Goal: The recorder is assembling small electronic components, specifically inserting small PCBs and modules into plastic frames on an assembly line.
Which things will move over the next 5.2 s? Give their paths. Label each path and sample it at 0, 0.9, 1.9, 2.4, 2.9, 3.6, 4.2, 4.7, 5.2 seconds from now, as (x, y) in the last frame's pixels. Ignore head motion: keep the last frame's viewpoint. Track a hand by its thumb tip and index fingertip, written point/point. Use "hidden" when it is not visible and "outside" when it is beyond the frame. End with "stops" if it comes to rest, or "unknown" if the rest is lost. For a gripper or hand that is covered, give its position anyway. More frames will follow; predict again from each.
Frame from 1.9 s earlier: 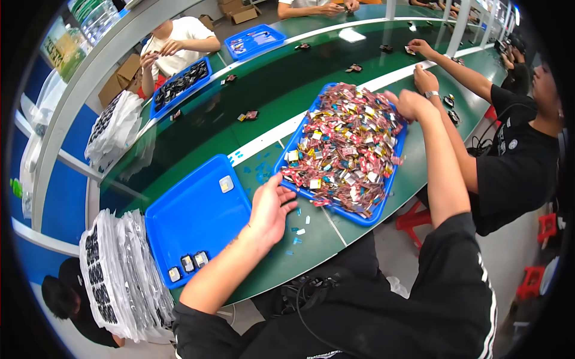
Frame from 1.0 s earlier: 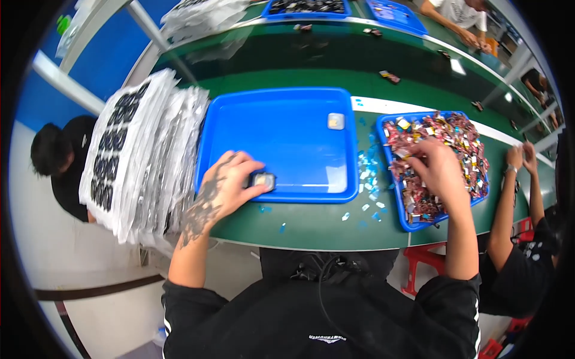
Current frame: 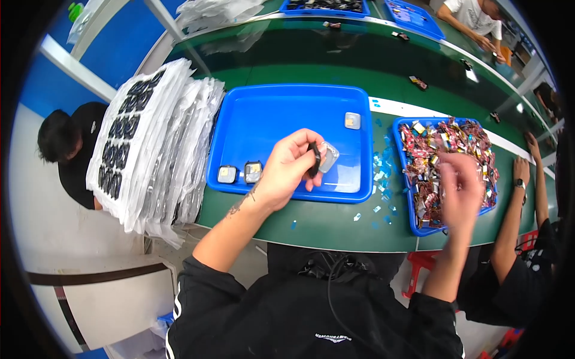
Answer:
black watch case frame: (314, 159) (315, 155) (335, 196) (367, 165) (344, 147) (353, 163) (350, 166) (348, 189) (365, 230)
square watch back cover: (328, 157) (357, 193) (338, 183) (373, 158) (369, 170) (354, 169) (349, 170) hidden hidden
left hand: (322, 155)/(323, 155) (299, 129)/(326, 141) (340, 144)/(353, 163) (354, 175)/(363, 159) (334, 159)/(344, 147) (340, 169)/(353, 157) (341, 172)/(351, 162) (346, 173)/(355, 189) (354, 256)/(346, 224)
right hand: (436, 168)/(437, 153) (364, 204)/(368, 201) (354, 205)/(353, 199) (381, 165)/(379, 160) (380, 175)/(380, 166) (365, 170)/(371, 163) (355, 173)/(360, 162) (355, 208)/(358, 189) (369, 233)/(371, 215)

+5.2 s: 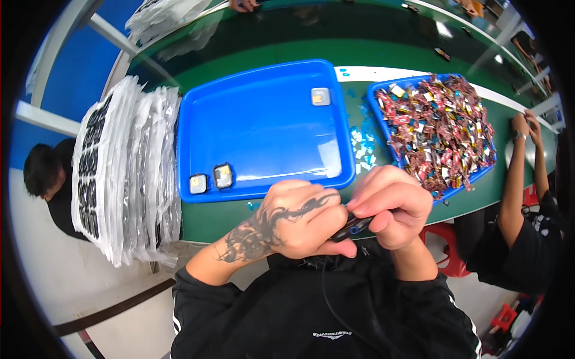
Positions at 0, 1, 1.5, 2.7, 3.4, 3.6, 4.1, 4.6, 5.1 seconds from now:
black watch case frame: (352, 227) (325, 139) (323, 145) (321, 147) (316, 138) (325, 153) (351, 141) stops
square watch back cover: hidden (326, 139) hidden hidden hidden (326, 155) (353, 142) stops
red circuit board with battery: hidden hidden hidden (349, 145) (359, 192) (347, 199) (348, 175) (351, 178) (354, 183)
left hand: (347, 251)/(331, 217) (329, 131)/(336, 134) (347, 158)/(350, 130) (344, 157)/(345, 156) (314, 141)/(298, 114) (327, 149)/(324, 134) (339, 151)/(350, 134) (340, 154)/(350, 134) (338, 156)/(347, 136)
right hand: (358, 229)/(357, 207) (440, 134)/(440, 124) (430, 134)/(439, 131) (382, 154)/(378, 142) (372, 176)/(370, 166) (352, 185)/(349, 177) (355, 161)/(355, 150) (354, 157)/(356, 152) (353, 159)/(359, 153)

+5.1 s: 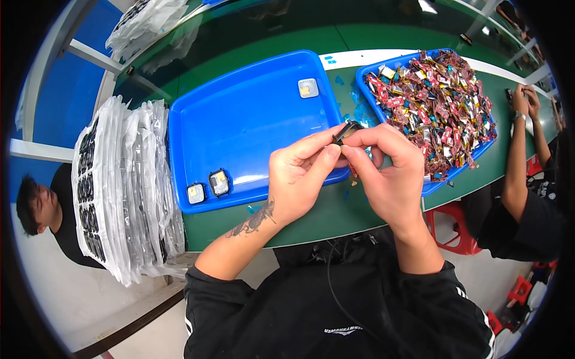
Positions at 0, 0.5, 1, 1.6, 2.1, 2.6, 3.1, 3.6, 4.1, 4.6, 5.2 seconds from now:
black watch case frame: (348, 134) (346, 129) (330, 137) (348, 150) (359, 139) (359, 140) (318, 148) (311, 43) (350, 29) (363, 21) (363, 21)
black watch case frame: (219, 182) (219, 182) (219, 182) (219, 182) (219, 182) (219, 182) (219, 182) (219, 182) (219, 182) (219, 183) (310, 112)
square watch back cover: (346, 129) (344, 128) hidden hidden hidden (356, 142) (355, 144) hidden hidden hidden hidden
red circuit board with battery: (353, 174) (355, 160) (338, 163) (357, 166) (360, 163) (359, 162) (319, 166) (321, 56) (354, 33) (368, 25) (368, 25)
left hand: (334, 148)/(341, 125) (330, 140)/(334, 115) (331, 156)/(352, 142) (343, 167)/(349, 158) (344, 166)/(356, 140) (345, 161)/(339, 118) (344, 159)/(341, 122) (346, 167)/(350, 138) (375, 231)/(390, 221) (221, 184)/(209, 170) (314, 118)/(313, 89)
right hand: (350, 149)/(355, 142) (364, 136)/(378, 123) (363, 164)/(363, 153) (358, 166)/(369, 156) (361, 161)/(375, 156) (355, 160)/(372, 157) (352, 157)/(372, 135) (366, 52)/(362, 15) (360, 31)/(363, 20) (403, 80)/(401, 73) (429, 96)/(427, 91)

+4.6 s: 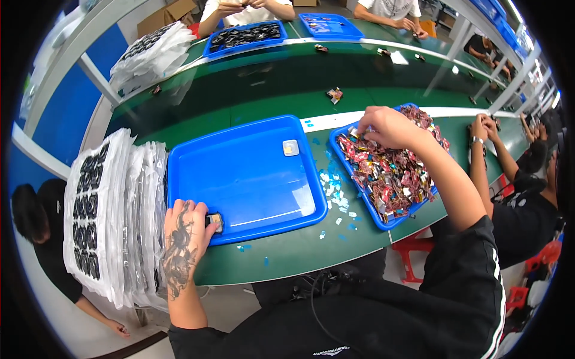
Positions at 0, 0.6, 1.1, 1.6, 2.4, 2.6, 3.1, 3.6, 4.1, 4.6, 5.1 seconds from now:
black watch case frame: (214, 223) (295, 165) (310, 179) (301, 180) (300, 181) (295, 197) (306, 188) (322, 197) (318, 199) (304, 188) (303, 186)
red circuit board with battery: hidden hidden (342, 199) (331, 197) (330, 201) (329, 209) (326, 198) (338, 215) (334, 221) (325, 208) (337, 209)
left hand: (213, 225)/(204, 211) (298, 170)/(297, 148) (335, 212)/(332, 181) (329, 207)/(321, 196) (322, 200)/(325, 195) (317, 212)/(323, 201) (330, 208)/(328, 203) (334, 223)/(337, 216) (330, 221)/(332, 215) (320, 200)/(323, 204) (314, 197)/(317, 178)
right hand: (368, 136)/(366, 131) (388, 147)/(387, 144) (343, 182)/(337, 185) (340, 199)/(330, 183) (333, 193)/(332, 193) (331, 193)/(327, 200) (398, 159)/(401, 152) (336, 206)/(339, 200) (330, 204)/(338, 202) (345, 196)/(342, 189) (351, 204)/(353, 194)

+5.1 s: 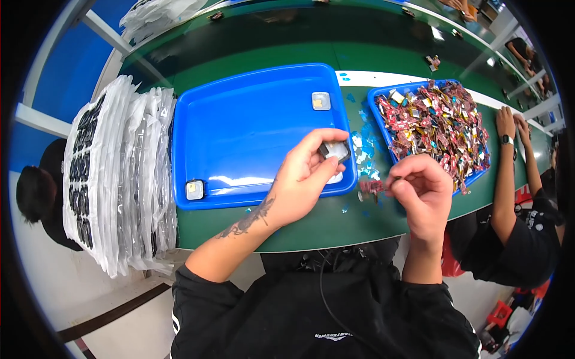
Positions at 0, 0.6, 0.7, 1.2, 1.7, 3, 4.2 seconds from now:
black watch case frame: (334, 151) (350, 155) (351, 154) (357, 157) (371, 170) (364, 171) (364, 159)
red circuit board with battery: (372, 187) (349, 177) (348, 181) hidden hidden (373, 190) (365, 181)
left hand: (345, 166)/(351, 143) (346, 173)/(350, 140) (347, 173)/(350, 139) (350, 182)/(355, 144) (352, 181)/(363, 148) (358, 187)/(362, 180) (356, 183)/(366, 156)
right hand: (389, 184)/(393, 172) (355, 172)/(355, 162) (358, 169)/(357, 158) (361, 168)/(365, 164) (360, 170)/(384, 160) (381, 181)/(378, 174) (370, 174)/(387, 175)

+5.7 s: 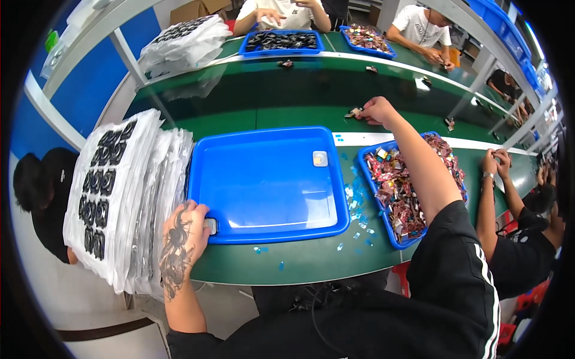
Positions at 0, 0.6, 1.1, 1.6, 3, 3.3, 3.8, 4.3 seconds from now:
black watch case frame: (357, 113) (392, 118) stops
black watch case frame: (209, 226) (292, 172) (299, 170) (276, 167) (309, 186) (319, 183) (319, 193) (320, 193)
red circuit board with battery: (351, 115) (390, 119) stops
red circuit board with battery: hidden hidden hidden hidden (409, 168) (386, 193) (342, 203) (344, 209)
square watch back cover: hidden hidden (306, 171) (291, 186) stops
left hand: (205, 228)/(204, 211) (296, 172)/(287, 162) (303, 166)/(293, 161) (270, 151)/(278, 154) (311, 179)/(310, 171) (323, 202)/(338, 189) (337, 219)/(343, 207) (342, 218)/(341, 212)
right hand: (358, 115)/(363, 111) (304, 150)/(277, 171) (305, 148)/(291, 171) (342, 135)/(345, 135) (414, 164)/(413, 167) (400, 179)/(395, 188) (352, 192)/(344, 199) (348, 210)/(349, 209)

